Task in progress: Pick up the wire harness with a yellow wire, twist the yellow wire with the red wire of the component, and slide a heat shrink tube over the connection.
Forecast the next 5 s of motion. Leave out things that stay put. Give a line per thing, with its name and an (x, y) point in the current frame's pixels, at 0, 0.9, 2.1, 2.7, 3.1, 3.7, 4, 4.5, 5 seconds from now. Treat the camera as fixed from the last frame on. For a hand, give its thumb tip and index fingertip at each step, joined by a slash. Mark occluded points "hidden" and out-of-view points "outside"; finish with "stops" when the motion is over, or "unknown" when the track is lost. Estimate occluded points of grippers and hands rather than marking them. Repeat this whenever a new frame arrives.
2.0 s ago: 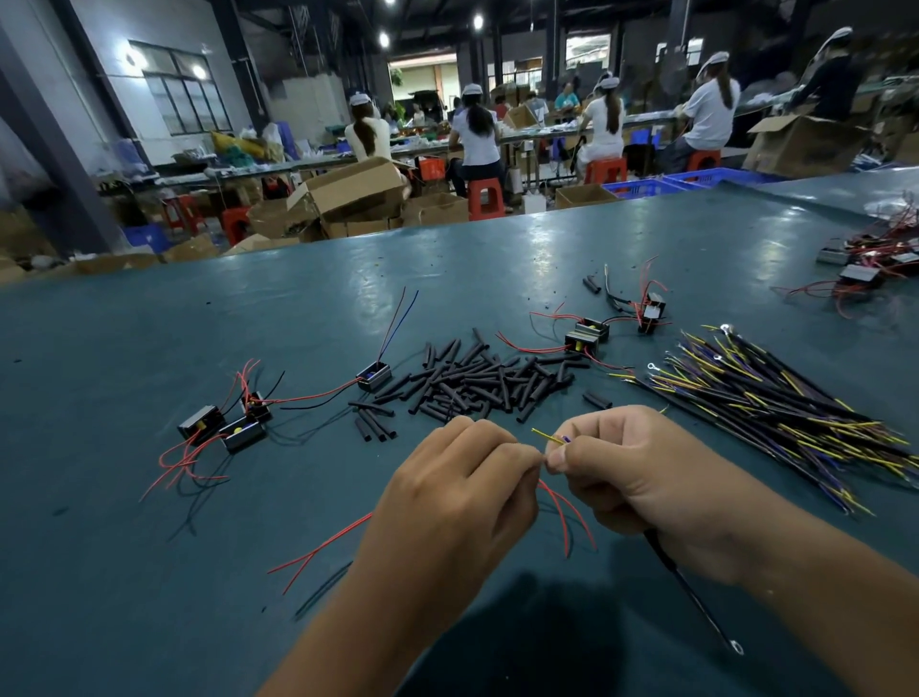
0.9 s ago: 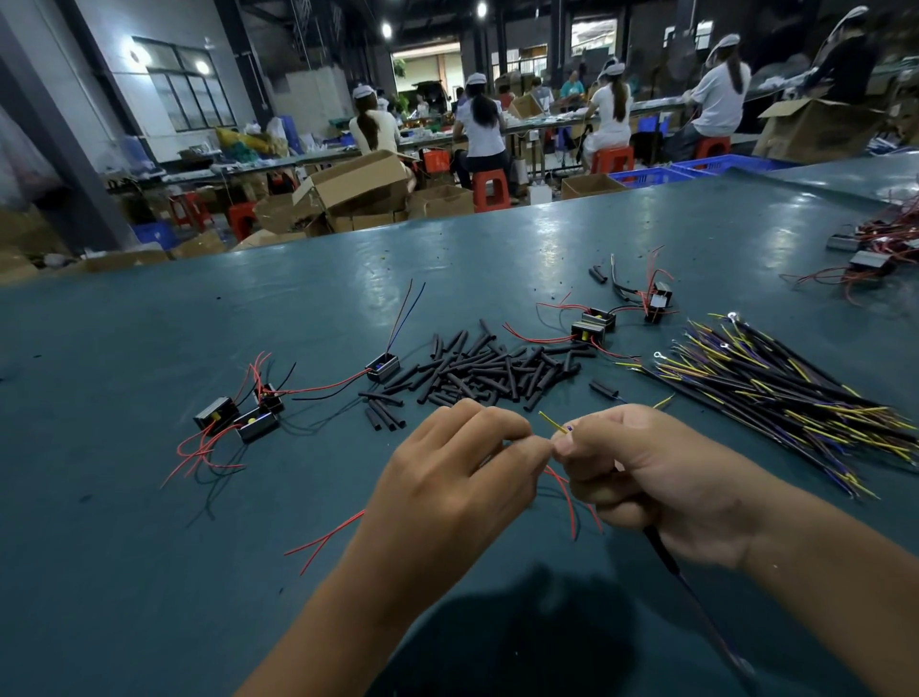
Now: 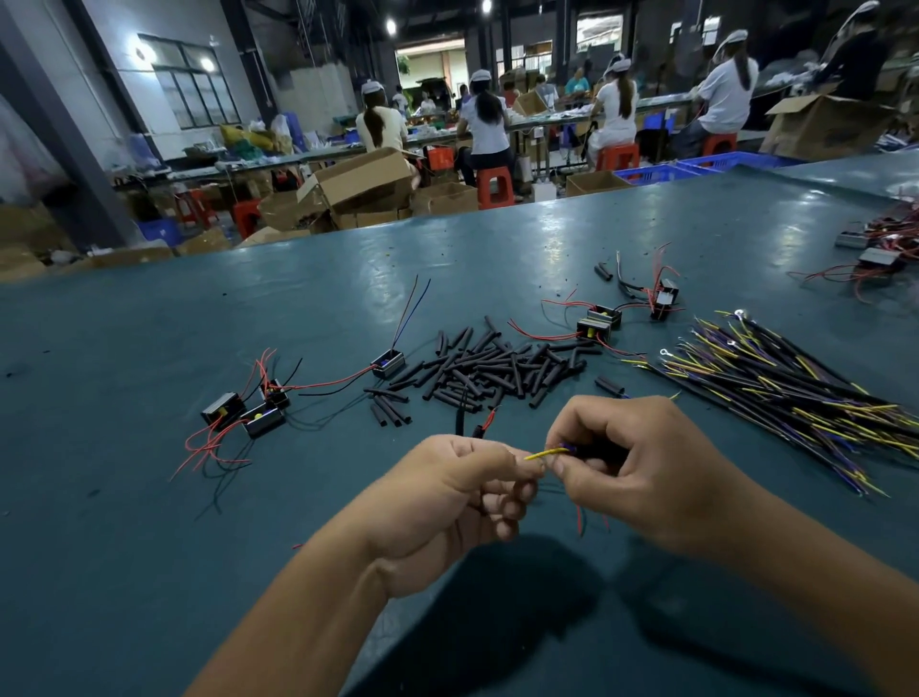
black-sleeved wire harness with yellow wire: (574, 450) (658, 522) (658, 527) (587, 447) (578, 441) (658, 520) (653, 521) (570, 425) (657, 528)
left hand: (555, 476)/(549, 480) (531, 443)/(535, 453) (525, 432)/(526, 446) (555, 470)/(548, 477) (541, 472)/(543, 474) (538, 441)/(537, 444) (536, 448)/(535, 457) (529, 444)/(538, 446) (537, 429)/(536, 441)
right hand: (550, 464)/(563, 474) (551, 451)/(573, 461) (554, 449)/(605, 442) (556, 462)/(564, 467) (541, 450)/(560, 463) (553, 446)/(566, 453) (548, 447)/(563, 463) (551, 436)/(567, 455) (557, 448)/(605, 449)

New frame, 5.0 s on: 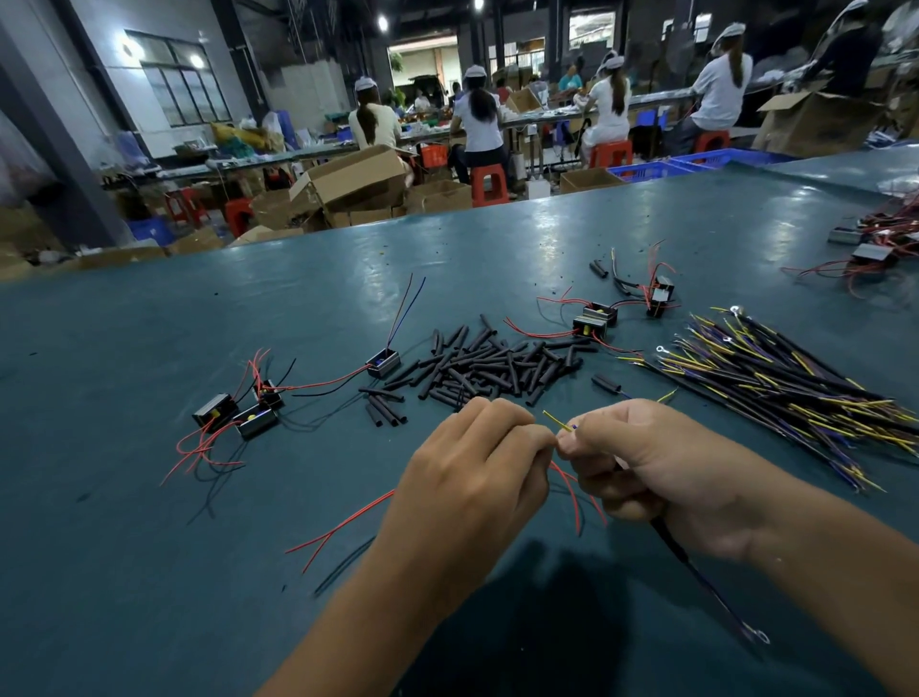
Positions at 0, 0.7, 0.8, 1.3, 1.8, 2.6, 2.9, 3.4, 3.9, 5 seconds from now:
black-sleeved wire harness with yellow wire: (659, 526) (665, 520) (663, 523) (648, 498) (644, 488) (547, 410) (551, 416) (547, 404) stops
left hand: (537, 427)/(536, 440) (558, 443)/(555, 431) (558, 439)/(549, 434) (532, 426)/(537, 458) (539, 429)/(535, 419) (537, 431)/(533, 447) (535, 429)/(528, 447) (503, 400)/(516, 408) (524, 418)/(523, 407) (529, 424)/(519, 408)
right hand: (557, 447)/(606, 447) (560, 448)/(588, 463) (552, 452)/(589, 456) (548, 437)/(556, 437) (558, 419)/(547, 416) (553, 422)/(546, 406) (555, 424)/(551, 398) (556, 417)/(552, 407) (552, 417)/(548, 413) (555, 426)/(551, 408)

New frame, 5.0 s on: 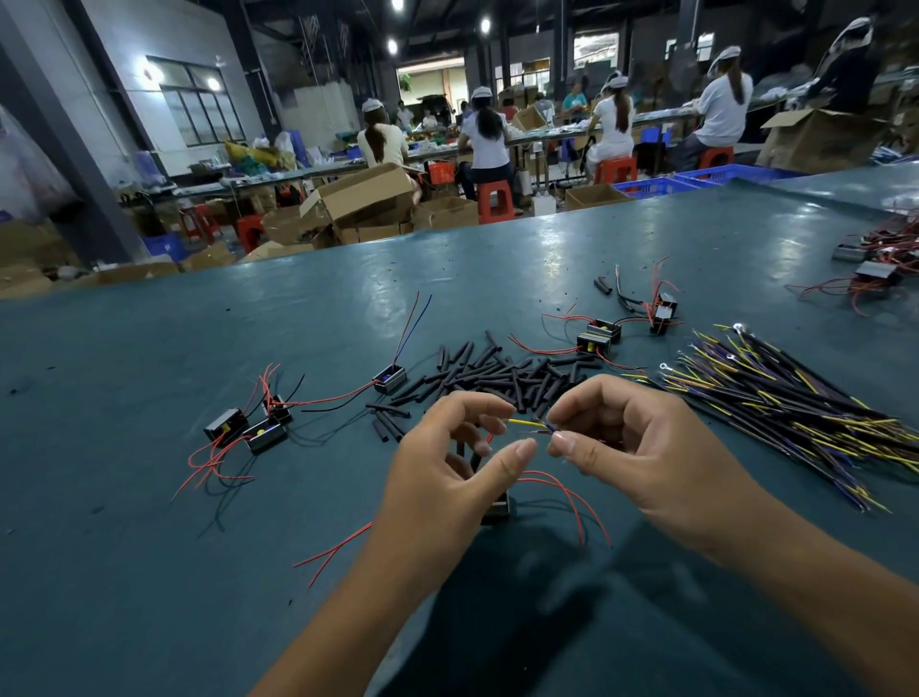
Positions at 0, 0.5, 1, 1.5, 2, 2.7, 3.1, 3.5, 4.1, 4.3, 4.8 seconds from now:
black-sleeved wire harness with yellow wire: (546, 427) (544, 454) (529, 429) (538, 433) (557, 432) (581, 436) (569, 436) (572, 430) (564, 434) (561, 444) (595, 399)
left hand: (530, 442)/(521, 425) (519, 427)/(521, 429) (549, 437)/(525, 459) (532, 439)/(538, 449) (539, 439)/(532, 467) (554, 457)/(557, 444) (534, 447)/(537, 462) (521, 457)/(539, 467) (544, 438)/(555, 439) (537, 450)/(538, 457) (493, 451)/(507, 463)
right hand: (556, 444)/(552, 426) (551, 455)/(541, 430) (550, 454)/(549, 414) (548, 448)/(541, 425) (551, 447)/(554, 457) (564, 449)/(569, 463) (565, 451)/(571, 462) (565, 443)/(570, 456) (559, 447)/(563, 461) (547, 457)/(564, 472) (584, 414)/(597, 431)

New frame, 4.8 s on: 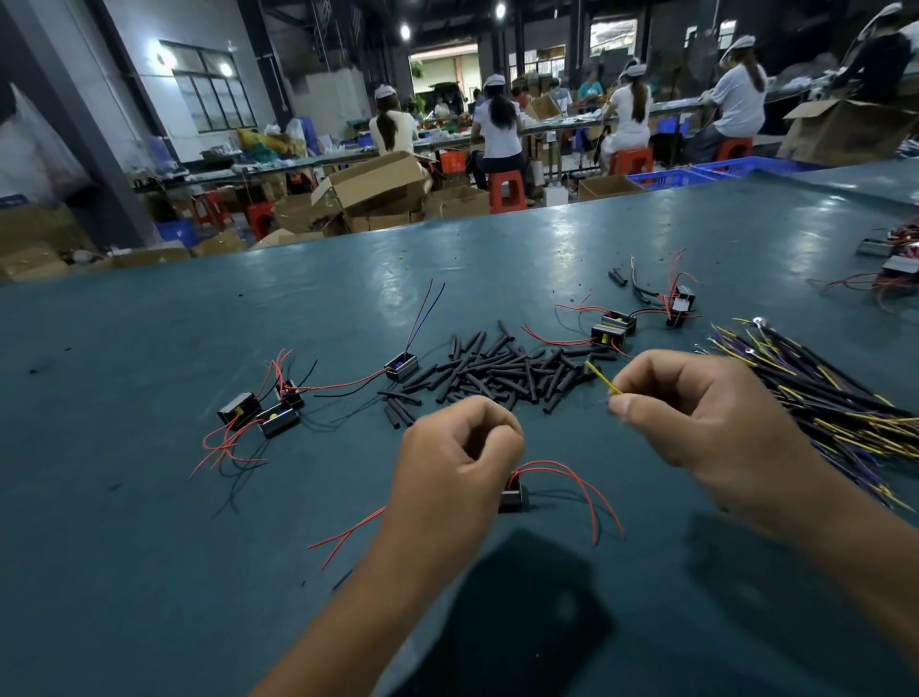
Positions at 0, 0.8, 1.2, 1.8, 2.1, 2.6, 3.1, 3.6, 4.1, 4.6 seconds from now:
black-sleeved wire harness with yellow wire: (613, 388) (580, 436) (591, 436) (612, 430) (605, 437) (605, 433) (606, 430) (608, 434) (610, 432) (610, 453)
left hand: (508, 438)/(522, 450) (572, 447)/(570, 477) (573, 442)/(575, 474) (562, 441)/(554, 445) (562, 455)/(559, 461) (533, 443)/(542, 456) (567, 457)/(572, 442) (559, 452)/(560, 449) (560, 442)/(562, 450) (567, 454)/(578, 460)
right hand: (601, 403)/(614, 420) (577, 449)/(587, 459) (578, 449)/(587, 464) (586, 447)/(590, 463) (573, 458)/(590, 470) (576, 451)/(588, 458) (584, 449)/(601, 470) (602, 457)/(602, 472) (579, 449)/(598, 464) (590, 440)/(593, 451)

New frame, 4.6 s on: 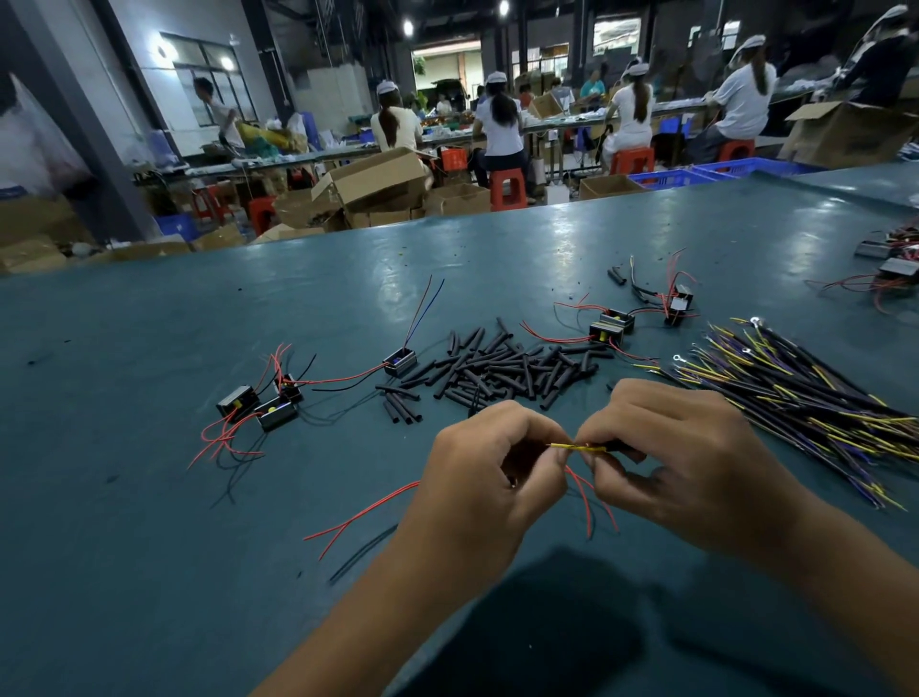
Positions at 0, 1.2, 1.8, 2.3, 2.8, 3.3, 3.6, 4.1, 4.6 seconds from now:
black-sleeved wire harness with yellow wire: (603, 448) (605, 422) (601, 443) (607, 422) (601, 428) (596, 442) (575, 426) (568, 420) (564, 418)
left hand: (560, 449)/(571, 455) (558, 429)/(552, 440) (558, 466)/(567, 479) (563, 445)/(577, 440) (552, 433)/(555, 445) (562, 474)/(567, 487) (536, 451)/(545, 461) (550, 427)/(554, 427) (552, 433)/(545, 457)
right hand: (583, 436)/(586, 446) (587, 447)/(593, 459) (576, 459)/(590, 471) (584, 437)/(598, 453) (580, 456)/(592, 466) (572, 459)/(583, 468) (580, 435)/(572, 425) (576, 428)/(568, 430) (568, 424)/(567, 426)

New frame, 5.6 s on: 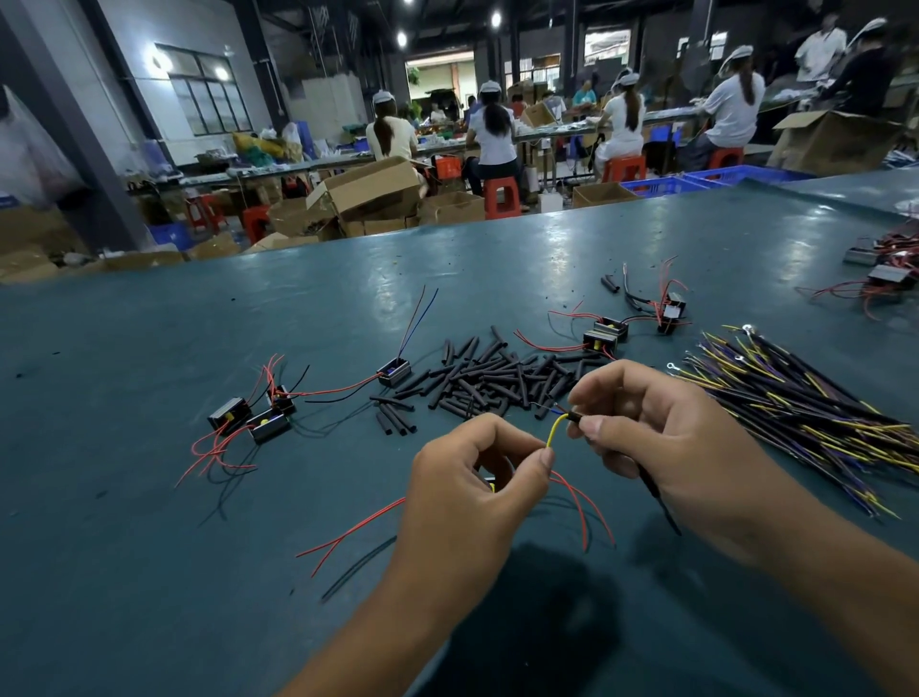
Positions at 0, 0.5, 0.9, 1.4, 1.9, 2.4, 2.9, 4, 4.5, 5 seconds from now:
black-sleeved wire harness with yellow wire: (577, 418) (566, 422) (566, 423) (570, 417) (576, 428) (568, 429) (571, 434) (547, 448) stops
black component with red and black wires: (481, 493) (481, 493) (481, 493) (481, 493) (481, 493) (472, 498) (500, 509) (521, 515) stops
left hand: (550, 452)/(543, 462) (530, 418)/(525, 448) (521, 417)/(534, 402) (432, 381)/(441, 384) (485, 435)/(482, 429) (491, 443)/(491, 442) (515, 458)/(516, 459) (545, 458)/(543, 469) (543, 459)/(545, 470) (537, 437)/(518, 448)
right hand: (575, 427)/(575, 411) (566, 422)/(571, 410) (570, 423)/(565, 412) (579, 415)/(575, 408) (581, 420)/(579, 415) (569, 440)/(564, 435) (568, 441)/(555, 431) (544, 452)/(541, 451) (540, 448)/(540, 453) (542, 455)/(539, 465)

